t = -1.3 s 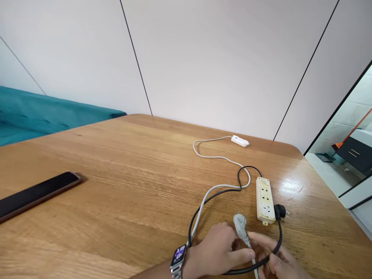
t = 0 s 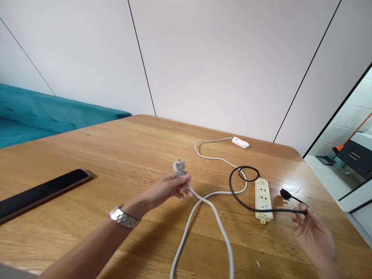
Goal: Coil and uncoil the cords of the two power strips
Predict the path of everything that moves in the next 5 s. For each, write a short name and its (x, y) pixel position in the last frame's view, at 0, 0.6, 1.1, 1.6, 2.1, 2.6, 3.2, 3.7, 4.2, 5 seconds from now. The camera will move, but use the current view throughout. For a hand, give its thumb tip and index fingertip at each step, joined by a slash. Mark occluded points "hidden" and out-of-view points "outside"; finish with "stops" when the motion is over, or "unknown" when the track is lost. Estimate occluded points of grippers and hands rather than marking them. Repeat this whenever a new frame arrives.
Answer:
left hand: (190, 177)/(185, 185) (214, 177)/(211, 189) unknown
right hand: (304, 209)/(303, 209) (285, 201)/(283, 200) (274, 201)/(280, 214) (269, 209)/(273, 225) (288, 198)/(289, 213) (300, 196)/(308, 200) (313, 195)/(310, 199) (311, 194)/(316, 210) (300, 194)/(302, 207) (297, 194)/(291, 208)

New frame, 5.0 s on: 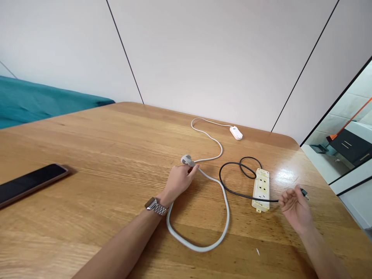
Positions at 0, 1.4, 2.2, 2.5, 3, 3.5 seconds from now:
right hand: (297, 184)/(290, 198) (285, 188)/(288, 189) (278, 190)/(285, 196) (280, 188)/(286, 199) (287, 185)/(283, 190) (285, 186)/(283, 193)

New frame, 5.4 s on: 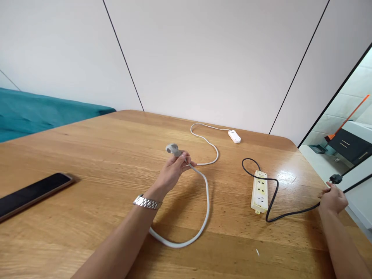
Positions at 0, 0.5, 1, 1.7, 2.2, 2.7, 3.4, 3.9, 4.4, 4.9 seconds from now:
cream power strip with black cord: (260, 191) (260, 191) (259, 191) (261, 190) (260, 191) (262, 194) (271, 193) (260, 192) (262, 196) (264, 184)
left hand: (188, 152)/(187, 156) (227, 151)/(225, 156) (216, 168)/(212, 175) (188, 107)/(202, 135) unknown
right hand: (332, 183)/(327, 182) (291, 176)/(287, 177) (283, 179)/(280, 181) (214, 180)/(205, 168) (236, 166)/(233, 173) (222, 174)/(227, 154) (232, 176)/(230, 177) (244, 159)/(247, 166) (268, 143)/(266, 152) (227, 158)/(227, 166)

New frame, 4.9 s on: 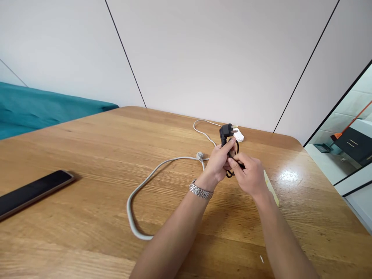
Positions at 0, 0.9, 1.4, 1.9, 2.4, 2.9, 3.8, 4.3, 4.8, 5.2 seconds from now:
cream power strip with black cord: (270, 188) (250, 186) (249, 192) (246, 185) (262, 191) (288, 176) (307, 175) stops
left hand: (238, 136)/(232, 150) (230, 149)/(225, 158) (243, 172)/(235, 173) unknown
right hand: (230, 159)/(230, 167) (249, 196)/(249, 190) (237, 204)/(244, 190) (242, 185)/(243, 172) (231, 212)/(239, 187) (262, 179)/(264, 172) (278, 164)/(289, 159) (185, 237)/(185, 196) (244, 168)/(247, 176) (253, 148)/(253, 160)

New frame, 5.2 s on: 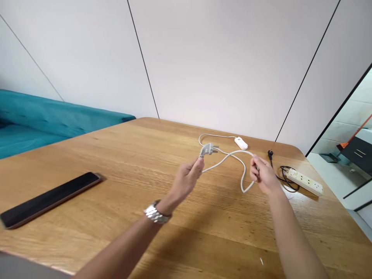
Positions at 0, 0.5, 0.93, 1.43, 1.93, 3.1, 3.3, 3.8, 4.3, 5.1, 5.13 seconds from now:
white power strip with grey cord: (241, 143) (242, 142) (240, 142) (240, 141) (241, 142) (239, 144) (242, 149) (247, 159) (242, 169) (261, 163) (260, 162)
left hand: (206, 158)/(196, 174) (236, 145)/(227, 155) unknown
right hand: (252, 155)/(253, 167) (219, 182)/(233, 189) (238, 186)/(245, 191) (260, 152)/(247, 160) (277, 157)/(248, 155) (244, 178)/(248, 181) (252, 164)/(255, 171) (233, 168)/(234, 173) (223, 185)/(229, 191) (261, 173)/(252, 169) (261, 173)/(251, 169)

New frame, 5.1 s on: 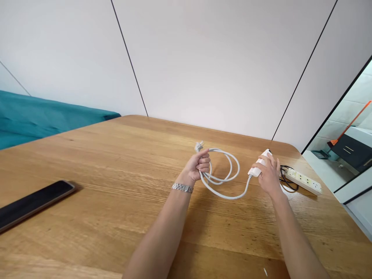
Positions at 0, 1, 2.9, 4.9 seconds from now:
white power strip with grey cord: (260, 163) (227, 184) (300, 209) hidden
right hand: (261, 173)/(250, 169) (231, 188)/(220, 191) (276, 203)/(274, 196) unknown

